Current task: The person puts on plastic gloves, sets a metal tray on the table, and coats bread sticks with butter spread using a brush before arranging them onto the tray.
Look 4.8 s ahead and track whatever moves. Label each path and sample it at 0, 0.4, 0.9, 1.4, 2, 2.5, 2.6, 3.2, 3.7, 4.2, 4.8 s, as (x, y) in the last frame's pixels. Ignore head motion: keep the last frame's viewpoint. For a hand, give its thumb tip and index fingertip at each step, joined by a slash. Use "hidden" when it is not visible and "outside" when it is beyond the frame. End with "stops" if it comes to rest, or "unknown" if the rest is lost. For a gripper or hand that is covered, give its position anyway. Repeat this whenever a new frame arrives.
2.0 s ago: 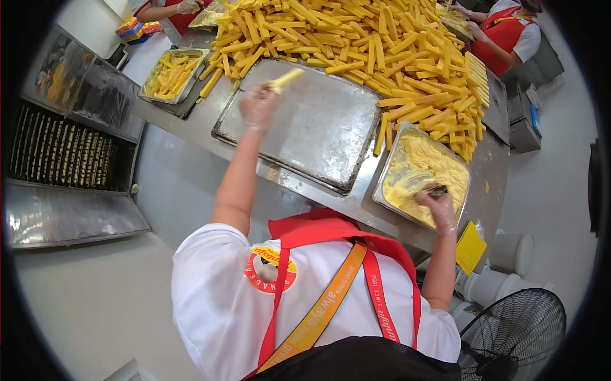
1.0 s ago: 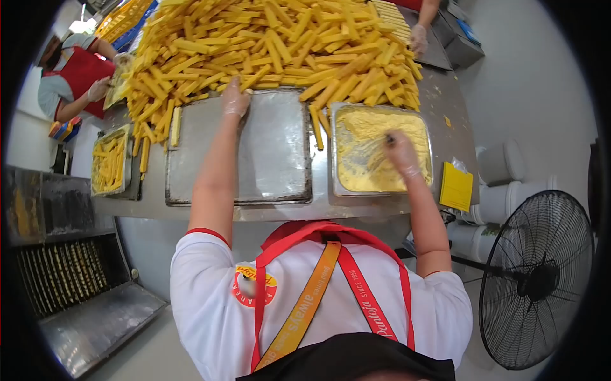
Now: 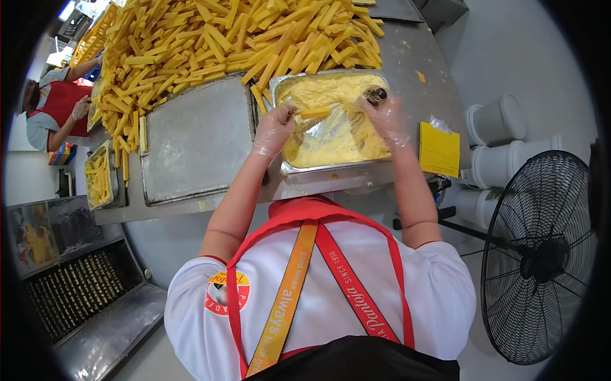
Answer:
dark-handled butter brush: (372, 97) (365, 99) (357, 107) (367, 102) (311, 137) (351, 93) (353, 93) (380, 96) (364, 101) (364, 106) (354, 94)
yellow bread stick: (313, 113) (309, 116) (307, 120) (269, 112) (148, 131) stops
yellow bread stick: hidden hidden hidden hidden hidden hidden (259, 76) (309, 110) (313, 116) stops
left hand: (290, 119)/(293, 108) (295, 125)/(292, 108) (291, 126)/(288, 119) (251, 125)/(247, 119) (151, 146)/(145, 147) (248, 81)/(246, 71) (249, 80)/(248, 70) (293, 120)/(291, 106) (299, 123)/(296, 106) (296, 122)/(292, 117) (297, 133)/(298, 129)
right hand: (360, 101)/(366, 95) (349, 104)/(352, 104) (338, 110)/(338, 107) (350, 103)/(354, 104) (301, 140)/(304, 132) (337, 98)/(339, 95) (337, 100)/(341, 94) (368, 101)/(372, 95) (347, 103)/(346, 101) (350, 108)/(353, 105) (342, 94)/(342, 99)

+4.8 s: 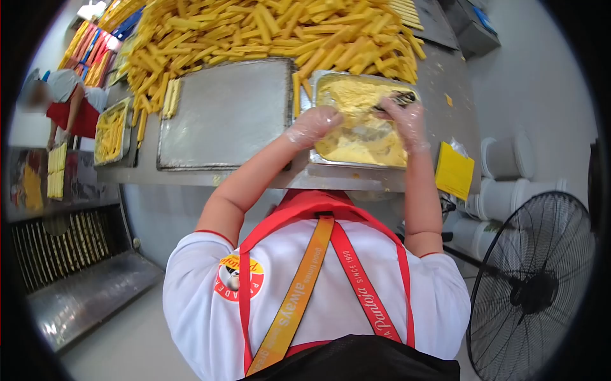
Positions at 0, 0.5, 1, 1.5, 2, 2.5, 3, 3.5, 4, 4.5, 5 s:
dark-handled butter brush: (397, 101) (393, 117) (411, 107) (372, 118) (411, 110) (408, 108) (401, 103) (397, 107) (399, 115) (372, 112) (397, 98)
yellow bread stick: (351, 113) (178, 94) stops
yellow bread stick: hidden hidden hidden (298, 38) (332, 75) (347, 109) (347, 110) (344, 110) (192, 87) (188, 91) (188, 91)
left hand: (333, 126)/(335, 122) (180, 109)/(175, 110) (229, 85)/(219, 77) (303, 50)/(301, 41) (304, 76)/(308, 69) (330, 115)/(332, 95) (333, 114)/(333, 98) (332, 112)/(327, 105) (193, 102)/(188, 101) (210, 101)/(198, 93) (302, 76)/(292, 69)
right hand: (387, 98)/(384, 103) (380, 114)/(386, 114) (395, 105)/(398, 107) (363, 113)/(369, 112) (399, 110)/(402, 109) (396, 103)/(396, 102) (389, 98)/(390, 99) (385, 102)/(385, 102) (386, 107)/(389, 110) (357, 113)/(360, 113) (384, 100)/(389, 99)

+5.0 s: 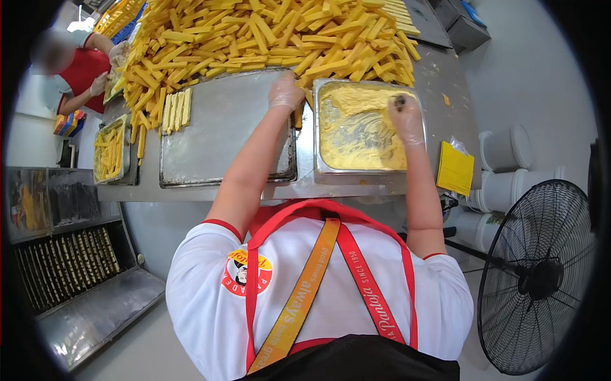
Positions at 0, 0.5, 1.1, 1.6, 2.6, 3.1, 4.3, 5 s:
dark-handled butter brush: (398, 103) (396, 128) (415, 114) (402, 120) (401, 121) (365, 140) (417, 116) (406, 110)
yellow bread stick: (300, 93) (325, 86) (364, 123) (353, 124) (231, 90) (195, 102) stops
left hand: (302, 85)/(292, 78) (322, 95)/(328, 86) (348, 133)/(356, 121) (337, 130)/(337, 109) (230, 109)/(224, 108) (200, 117)/(190, 115) (338, 122)/(341, 109) (340, 125)/(338, 106)
right hand: (386, 106)/(391, 104) (388, 135)/(392, 132) (402, 115)/(406, 110) (392, 116)/(390, 120) (388, 119)/(392, 120) (355, 137)/(361, 134) (408, 125)/(409, 117) (393, 108)/(393, 108)

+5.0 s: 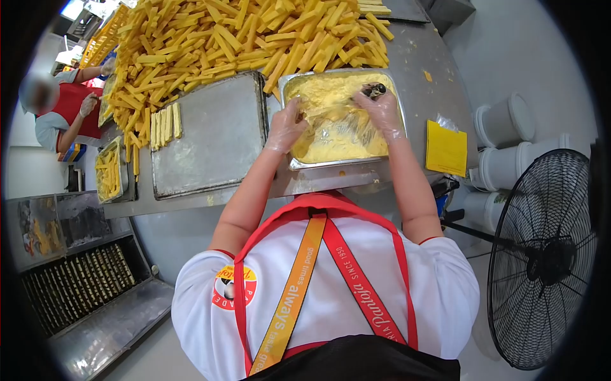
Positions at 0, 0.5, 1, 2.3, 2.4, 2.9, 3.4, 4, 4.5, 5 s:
dark-handled butter brush: (371, 92) (365, 98) (372, 101) (382, 89) (369, 114) (371, 96) (378, 91) (369, 95) (364, 106) (358, 102)
yellow bread stick: (319, 113) (312, 111) (181, 112) stops
yellow bread stick: hidden hidden hidden hidden (277, 42) (317, 105) (321, 109) (312, 115) (188, 112) (187, 114)
left hand: (306, 119)/(301, 100) (300, 119)/(296, 113) (187, 126)/(182, 127) (278, 62)/(275, 40) (277, 55)/(275, 32) (305, 116)/(303, 91) (306, 118)/(302, 99) (297, 122)/(291, 115) (192, 129)/(187, 132) (274, 80)/(269, 72)
right hand: (355, 93)/(358, 92) (351, 97)/(354, 99) (357, 102)/(362, 101) (372, 94)/(378, 88) (362, 119)/(364, 109) (358, 96)/(359, 95) (362, 93)/(365, 96) (354, 99)/(357, 101) (349, 106)/(354, 105) (346, 101)/(353, 94)

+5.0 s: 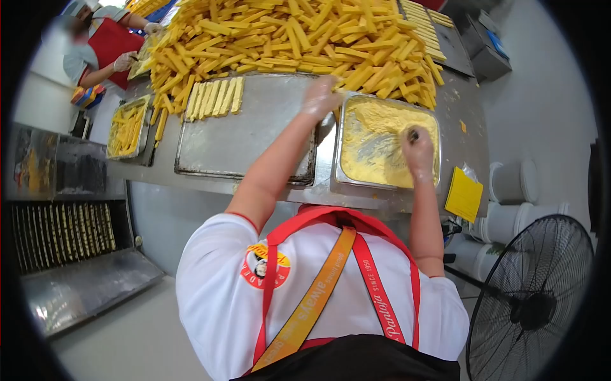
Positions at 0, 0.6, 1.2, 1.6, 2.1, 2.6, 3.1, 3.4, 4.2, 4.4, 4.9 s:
dark-handled butter brush: (412, 137) (433, 132) (435, 140) (424, 134) (424, 135) (420, 130) (422, 138) (414, 138) (422, 130) (396, 149) (428, 131)
yellow bread stick: hidden (360, 66) (371, 135) (373, 132) (371, 131) (373, 136) (299, 96) (246, 92) stops
left hand: (342, 92)/(337, 83) (350, 78)/(347, 65) (355, 141)/(362, 126) (354, 137)/(361, 113) (356, 137)/(354, 123) (353, 143)/(360, 137) (294, 117)/(287, 114) (246, 109)/(239, 110) (351, 88)/(347, 83) (350, 87)/(346, 81) (345, 82)/(337, 71)
right hand: (403, 133)/(410, 129) (420, 133)/(424, 130) (426, 145)/(429, 144) (410, 133)/(412, 132) (412, 132)/(412, 132) (408, 130)/(408, 131) (410, 136)/(412, 140) (403, 137)/(407, 140) (408, 130)/(410, 129) (390, 147)/(393, 143) (416, 135)/(418, 134)

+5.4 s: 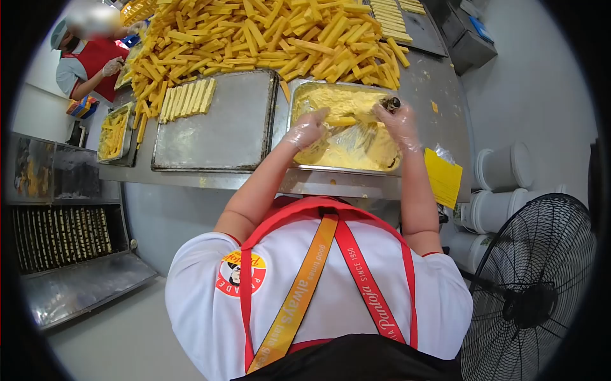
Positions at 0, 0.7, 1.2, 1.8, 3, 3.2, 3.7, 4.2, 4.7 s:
dark-handled butter brush: (388, 106) (383, 109) (381, 117) (377, 109) (388, 103) (379, 110) (377, 108) (381, 109) (370, 108)
yellow bread stick: (339, 121) (331, 120) (225, 88) (216, 92) stops
left hand: (322, 126)/(328, 107) (317, 124)/(314, 110) (224, 105)/(219, 102) (268, 81)/(265, 65) (312, 125)/(321, 108) (314, 125)/(316, 104) (312, 127)/(314, 111) (317, 128)/(318, 122) (306, 129)/(304, 126)
right hand: (377, 110)/(381, 108) (371, 111)/(373, 112) (367, 116)/(371, 119) (359, 113)/(366, 113) (376, 107)/(380, 105) (364, 110)/(365, 112) (363, 109)/(365, 110) (366, 107)/(369, 106) (358, 108)/(360, 110)

